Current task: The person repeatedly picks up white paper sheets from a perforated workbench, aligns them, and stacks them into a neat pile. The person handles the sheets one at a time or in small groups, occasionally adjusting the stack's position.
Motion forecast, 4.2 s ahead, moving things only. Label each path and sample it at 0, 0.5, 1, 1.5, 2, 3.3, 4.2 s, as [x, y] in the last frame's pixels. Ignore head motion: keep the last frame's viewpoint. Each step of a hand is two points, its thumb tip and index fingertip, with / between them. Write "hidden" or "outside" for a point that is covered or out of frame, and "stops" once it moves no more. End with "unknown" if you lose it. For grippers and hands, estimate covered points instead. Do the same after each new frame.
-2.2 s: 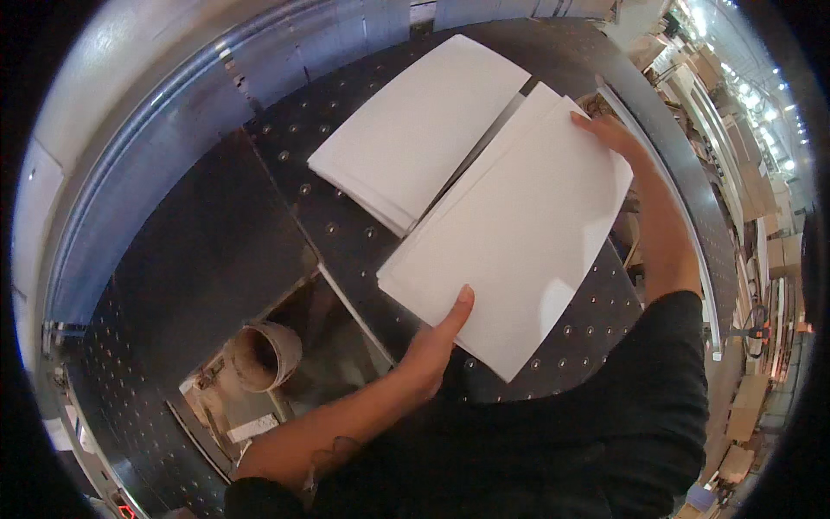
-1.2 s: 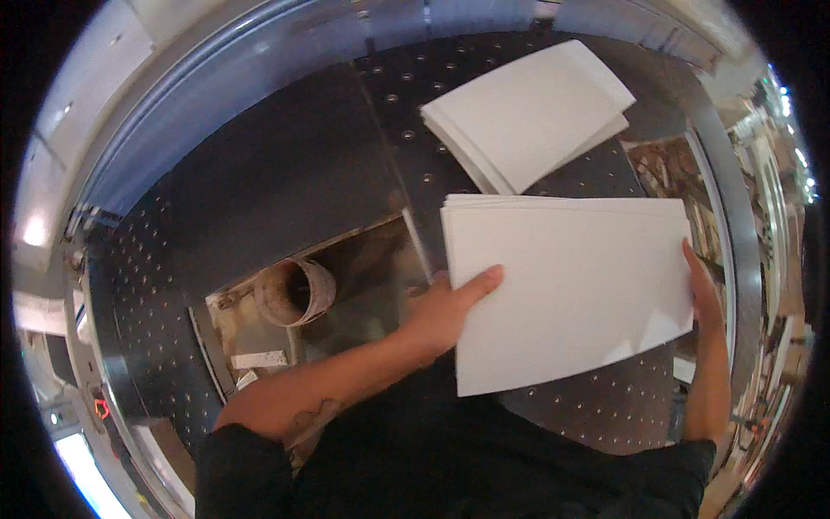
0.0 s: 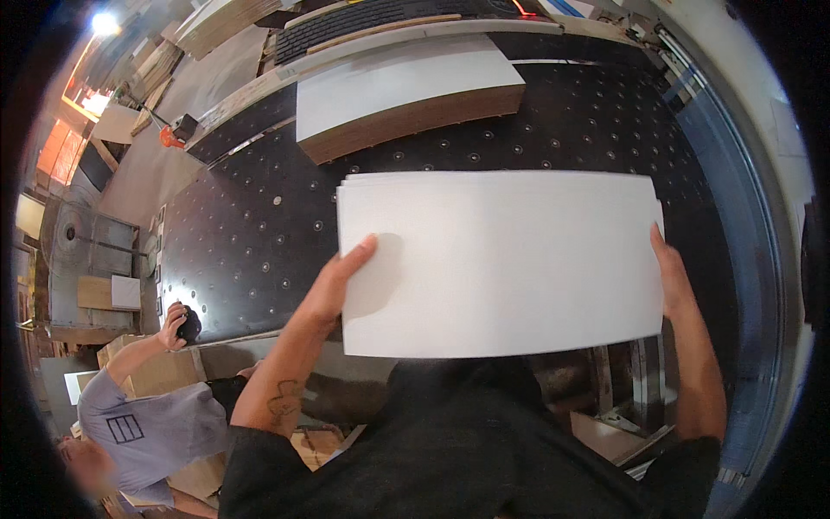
stack of white panels: [503, 263] [446, 196] [438, 176] [437, 169] [432, 170] [513, 140] [513, 140]
thin bunch of white panels: hidden hidden hidden hidden hidden [643, 500] [607, 506]
left hand: [375, 233]/[383, 252] [308, 221]/[311, 227] [286, 256]/[286, 238] [275, 229]/[301, 207] [295, 205]/[316, 201] outside [665, 425]/[656, 415]
right hand: [657, 228]/[633, 240] [598, 167]/[595, 184] [589, 181]/[587, 172] [601, 163]/[575, 148] [589, 148]/[557, 137] [594, 415]/[602, 411] outside

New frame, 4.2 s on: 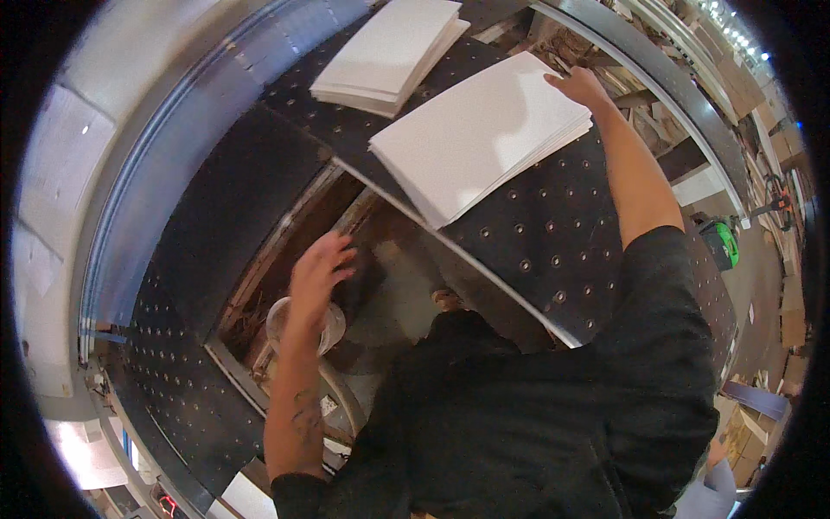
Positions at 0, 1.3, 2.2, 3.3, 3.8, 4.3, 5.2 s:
thin bunch of white panels: [480, 132] [445, 129] outside outside stops
loose stack of white panels: hidden [497, 165] [497, 165] [497, 165] [497, 165] [476, 153] [413, 89]
left hand: [329, 238]/[336, 233] [376, 193]/[369, 213] outside outside [324, 366]/[301, 333] [389, 184]/[396, 203] [322, 170]/[322, 186]
right hand: [543, 77]/[569, 68] [526, 57]/[520, 69] [237, 488]/[212, 449] [241, 473]/[228, 446] [479, 97]/[481, 79] [536, 105]/[564, 102] [489, 38]/[520, 44]

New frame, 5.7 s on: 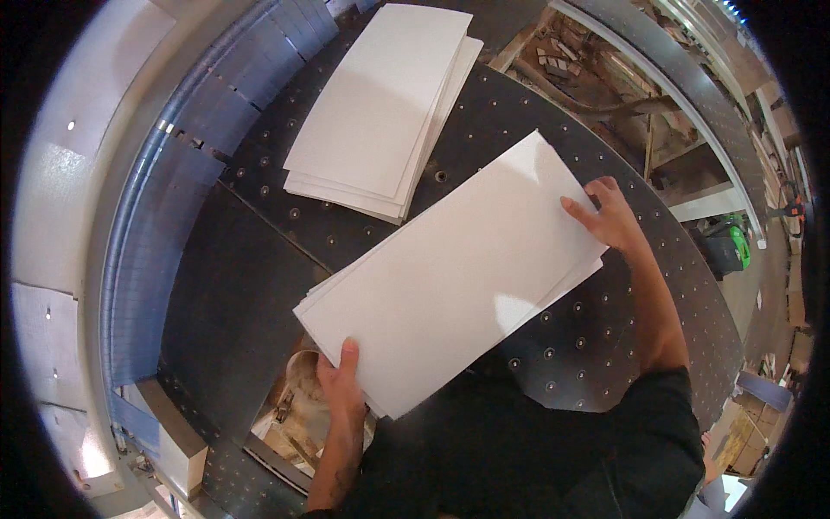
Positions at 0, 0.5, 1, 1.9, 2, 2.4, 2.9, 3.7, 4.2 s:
loose stack of white panels: [454, 275] [452, 257] [373, 103] [390, 137] [409, 159] [448, 177] [466, 112] stops
loose stack of white panels: [383, 110] [383, 110] [383, 110] [415, 134] [395, 163] [408, 232] [403, 484] stops
left hand: [352, 340]/[344, 331] [343, 328]/[335, 313] [308, 187]/[302, 207] [297, 216]/[321, 213] [311, 242]/[330, 239] [335, 269]/[325, 275] [382, 455]/[392, 443] outside outside
right hand: [566, 199]/[587, 189] [562, 146]/[578, 151] outside [430, 31]/[440, 50] [448, 40]/[457, 59] [457, 36]/[476, 29] [299, 456]/[275, 433] outside outside

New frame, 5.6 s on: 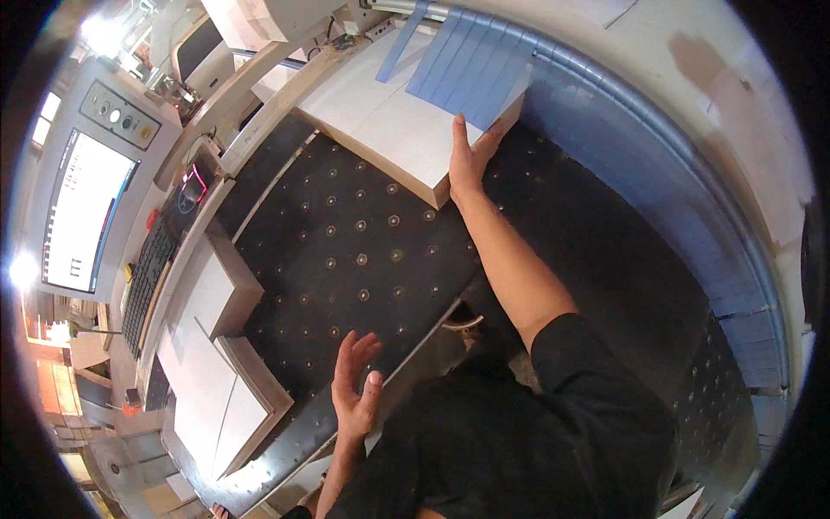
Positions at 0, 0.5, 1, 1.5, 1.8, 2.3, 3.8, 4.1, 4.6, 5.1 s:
thick stack of white boards: [434, 123] [424, 138] [392, 188] [372, 204] [369, 240] [330, 392] outside outside outside outside
thick stack of white boards: [363, 80] [363, 80] [363, 80] [363, 80] [363, 80] [363, 80] [363, 80] [363, 80] [363, 80] [288, 196]
left hand: [379, 375]/[353, 333] [362, 325]/[343, 294] [308, 272]/[311, 265] [307, 282]/[301, 277] [327, 326]/[319, 320] [327, 463]/[351, 451] outside outside [311, 509]/[299, 486] [257, 316]/[257, 314]
right hand: [456, 118]/[501, 122] [432, 146]/[484, 144] [516, 133]/[523, 128] [488, 121]/[476, 105] [497, 141]/[480, 123] [420, 234]/[397, 222] outside outside [282, 393]/[278, 387] [371, 96]/[395, 95]

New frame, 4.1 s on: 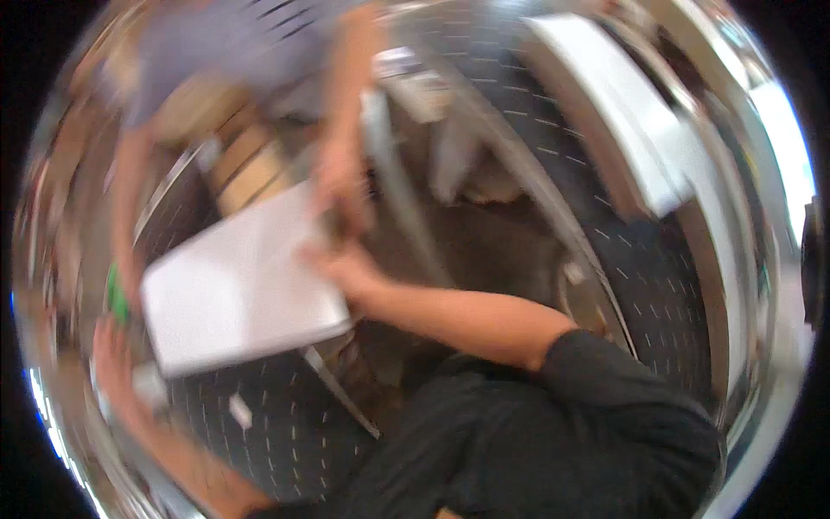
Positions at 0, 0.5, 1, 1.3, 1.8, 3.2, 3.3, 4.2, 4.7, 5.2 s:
thick stack of white boards: [244, 285] [471, 311] [672, 314] [672, 314] [672, 314] hidden hidden hidden hidden hidden
thick stack of white boards: [716, 317] [716, 317] [697, 300] [709, 320] [708, 341] [547, 292] [493, 273] [219, 290] [235, 253] [369, 231]
left hand: [101, 339]/[102, 320] [611, 323]/[617, 297] [704, 291]/[693, 272] [712, 305]/[702, 278] [712, 333]/[709, 305] [453, 260]/[451, 270] [372, 251]/[380, 253] [156, 370]/[164, 361] [149, 345]/[153, 336] [439, 203]/[440, 159]
right hand: [304, 251]/[316, 248] [689, 325]/[685, 312] [731, 382]/[722, 387] [729, 395]/[726, 387] [719, 406]/[720, 396] [690, 302]/[667, 285] [666, 278]/[643, 259] [308, 205]/[312, 222] [302, 206]/[317, 221] [714, 279]/[703, 287]

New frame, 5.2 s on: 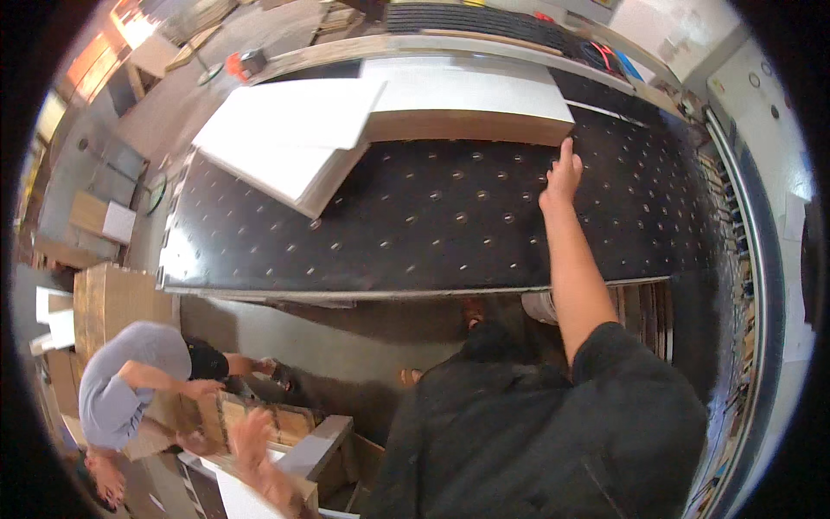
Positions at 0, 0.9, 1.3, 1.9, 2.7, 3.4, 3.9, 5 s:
stack of white panels: [279, 162] [279, 162] [279, 162] [279, 162] [279, 162] [279, 162] [283, 145] [609, 212]
thin bunch of white panels: [296, 114] [296, 114] [296, 114] [296, 114] [296, 114] [296, 114] [275, 108] [600, 164]
thick stack of white boards: [467, 101] [528, 143] [604, 148] [676, 148] [694, 153] [701, 155] stops
left hand: [269, 448]/[249, 413] [441, 143]/[425, 143] [553, 140]/[532, 132] [653, 126]/[643, 122] [691, 142]/[667, 130] [282, 135]/[266, 138] [271, 141]/[244, 166] [510, 144]/[489, 117]
right hand: [561, 135]/[564, 146] [625, 136]/[622, 140] [615, 165]/[632, 179] [683, 149]/[692, 172] [716, 169]/[720, 177] [589, 148]/[579, 133] [329, 101]/[332, 106] [669, 252]/[663, 250]

